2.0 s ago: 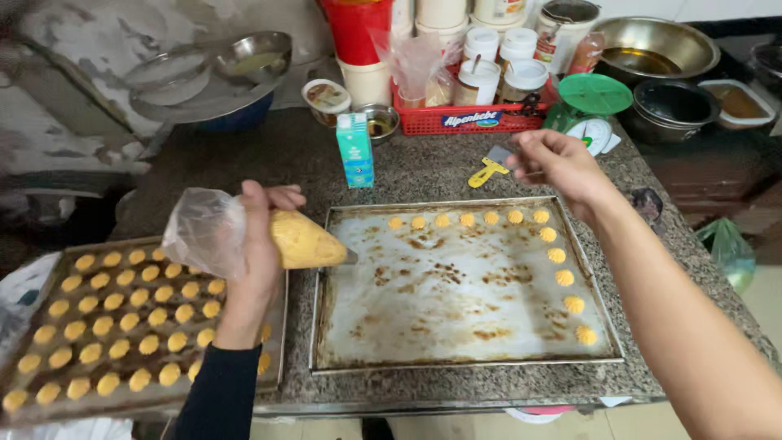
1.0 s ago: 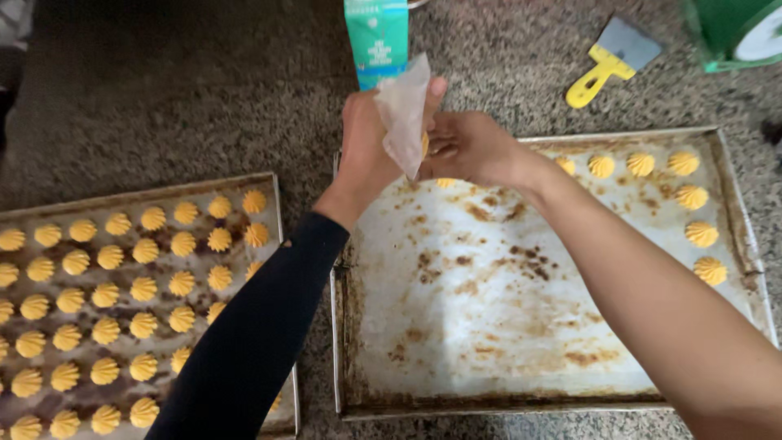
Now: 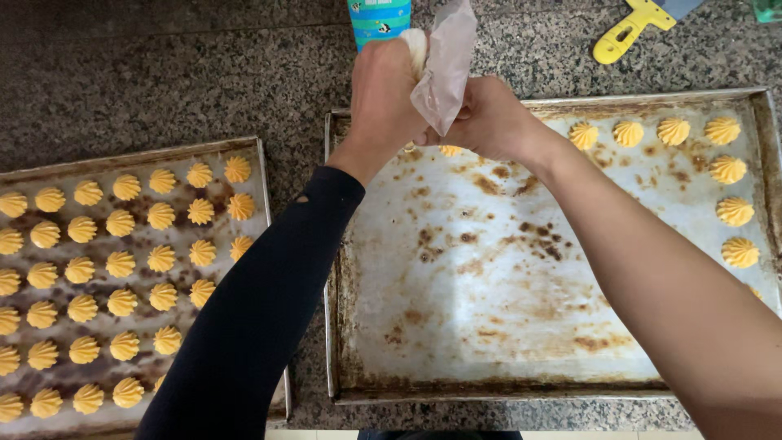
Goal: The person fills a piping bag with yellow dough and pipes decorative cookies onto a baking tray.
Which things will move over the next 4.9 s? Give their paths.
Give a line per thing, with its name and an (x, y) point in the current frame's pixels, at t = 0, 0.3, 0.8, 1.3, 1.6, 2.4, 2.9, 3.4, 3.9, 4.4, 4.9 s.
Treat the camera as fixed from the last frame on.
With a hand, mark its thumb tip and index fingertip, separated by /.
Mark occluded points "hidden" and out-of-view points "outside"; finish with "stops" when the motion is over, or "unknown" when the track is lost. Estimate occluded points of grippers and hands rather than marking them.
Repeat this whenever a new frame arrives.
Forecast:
clear piping bag of yellow dough: (433, 78) (432, 79) (430, 74) (432, 74) (433, 72) (434, 71) (374, 62) (376, 71) (381, 73) stops
left hand: (455, 74)/(424, 75) (458, 76)/(434, 66) (454, 68)/(431, 59) (454, 69)/(430, 65) (455, 64)/(432, 62) (457, 66)/(430, 62) (402, 14)/(406, 32) (409, 42)/(392, 55) (400, 80)/(377, 69) (399, 67)/(376, 62) (402, 71)/(384, 69)
right hand: (421, 141)/(428, 119) (422, 139)/(423, 117) (421, 138)/(423, 114) (420, 141)/(421, 112) (420, 139)/(416, 109) (421, 140)/(420, 111) (402, 114)/(388, 68) (380, 141)/(381, 110) (378, 142)/(378, 113) (379, 142)/(380, 120) (379, 141)/(376, 114)

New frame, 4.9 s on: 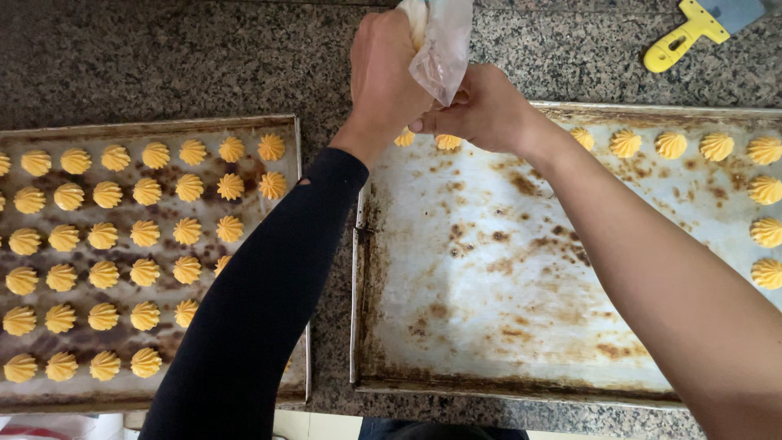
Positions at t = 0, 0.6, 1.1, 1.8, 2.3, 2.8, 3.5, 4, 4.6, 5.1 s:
clear piping bag of yellow dough: (431, 49) (433, 46) outside outside outside outside outside outside outside outside
left hand: (452, 55)/(433, 51) (453, 53)/(433, 42) outside outside outside outside outside outside outside outside
right hand: (419, 126)/(417, 98) (419, 124)/(414, 92) outside unknown

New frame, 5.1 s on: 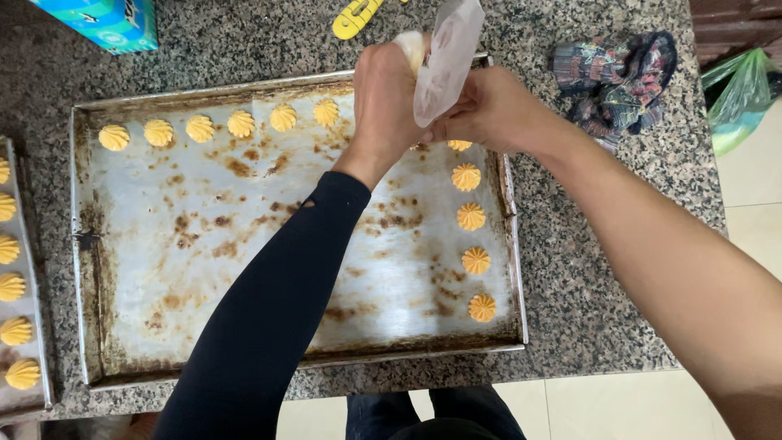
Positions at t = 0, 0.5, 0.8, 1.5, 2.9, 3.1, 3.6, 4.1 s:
clear piping bag of yellow dough: (434, 68) (436, 67) (436, 66) (435, 65) (397, 75) (394, 75) stops
left hand: (463, 82)/(440, 62) (461, 72)/(439, 60) (463, 75)/(439, 62) (448, 71)/(444, 52) (412, 87)/(403, 73) (412, 85)/(405, 67) (400, 79)/(401, 59) (400, 78)/(401, 63)
right hand: (431, 138)/(423, 111) (431, 137)/(423, 110) (432, 136)/(423, 109) (432, 135)/(424, 110) (401, 144)/(389, 113) (400, 144)/(391, 120) stops

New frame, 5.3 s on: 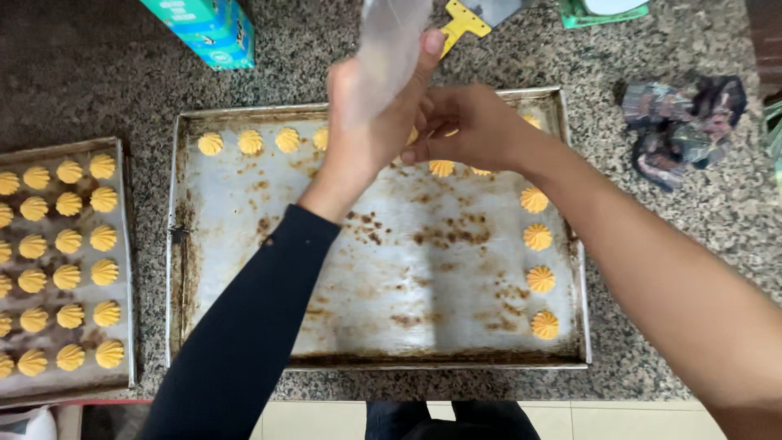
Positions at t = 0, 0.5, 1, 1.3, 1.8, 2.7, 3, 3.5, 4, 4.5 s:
clear piping bag of yellow dough: (391, 71) (402, 91) (404, 87) (405, 86) (406, 85) (342, 67) (370, 89) (378, 92) stops
left hand: (443, 41)/(432, 69) (434, 75)/(422, 96) (432, 67)/(419, 95) (434, 69)/(419, 91) (436, 71)/(421, 92) (385, 32)/(386, 67) (398, 81)/(393, 75) (399, 84)/(385, 81) (401, 80)/(398, 72) (402, 78)/(394, 82)
right hand: (409, 161)/(415, 139) (414, 161)/(406, 137) (409, 160)/(405, 137) (412, 160)/(407, 136) (413, 161)/(411, 138) (370, 151)/(394, 128) (389, 156)/(380, 134) stops

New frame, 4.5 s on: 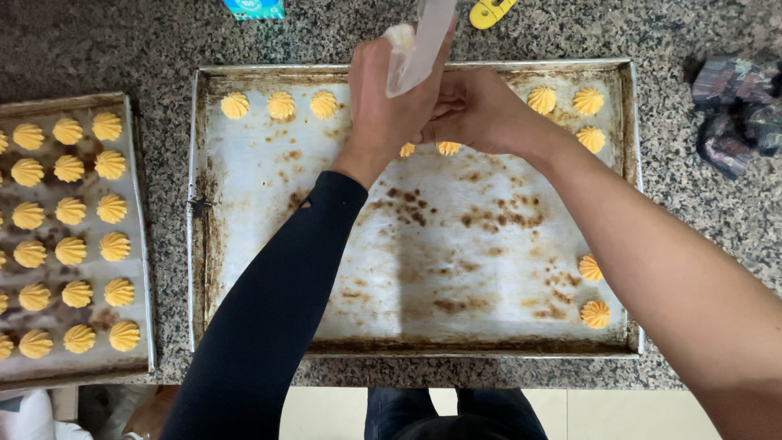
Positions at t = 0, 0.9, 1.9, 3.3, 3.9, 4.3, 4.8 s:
clear piping bag of yellow dough: (411, 54) (337, 35) (381, 62) (385, 57) (474, 5) (676, 284) (651, 302)
left hand: (442, 45)/(431, 50) outside/(401, 30) (398, 65)/(389, 39) (401, 58)/(381, 59) unknown
right hand: (418, 135)/(408, 112) (378, 130)/(393, 95) (385, 136)/(375, 108) (384, 137)/(373, 105) unknown

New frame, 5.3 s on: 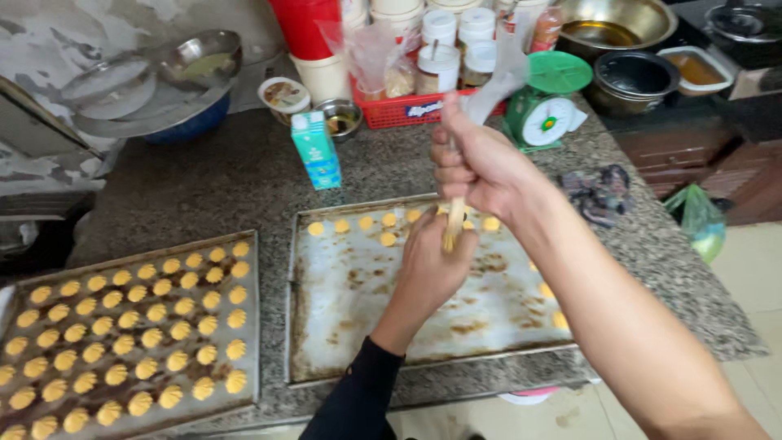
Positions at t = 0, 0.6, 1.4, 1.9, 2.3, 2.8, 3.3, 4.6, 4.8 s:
clear piping bag of yellow dough: (455, 220) (345, 233) (365, 201) (377, 209) (381, 208) (382, 206) (379, 204) (329, 180) (345, 193)
left hand: (464, 225)/(459, 231) (345, 183)/(373, 177) (374, 204)/(375, 192) (387, 210)/(382, 212) (388, 213)/(375, 214) (387, 210)/(379, 214) (386, 205)/(378, 208) (354, 162)/(358, 185) (362, 187)/(361, 193)
right hand: (451, 95)/(449, 141) (340, 166)/(345, 192) (380, 227)/(380, 213) (385, 238)/(380, 229) (384, 238)/(380, 229) (383, 238)/(379, 228) (381, 237)/(378, 229) (351, 220)/(358, 213) (357, 234)/(355, 224)

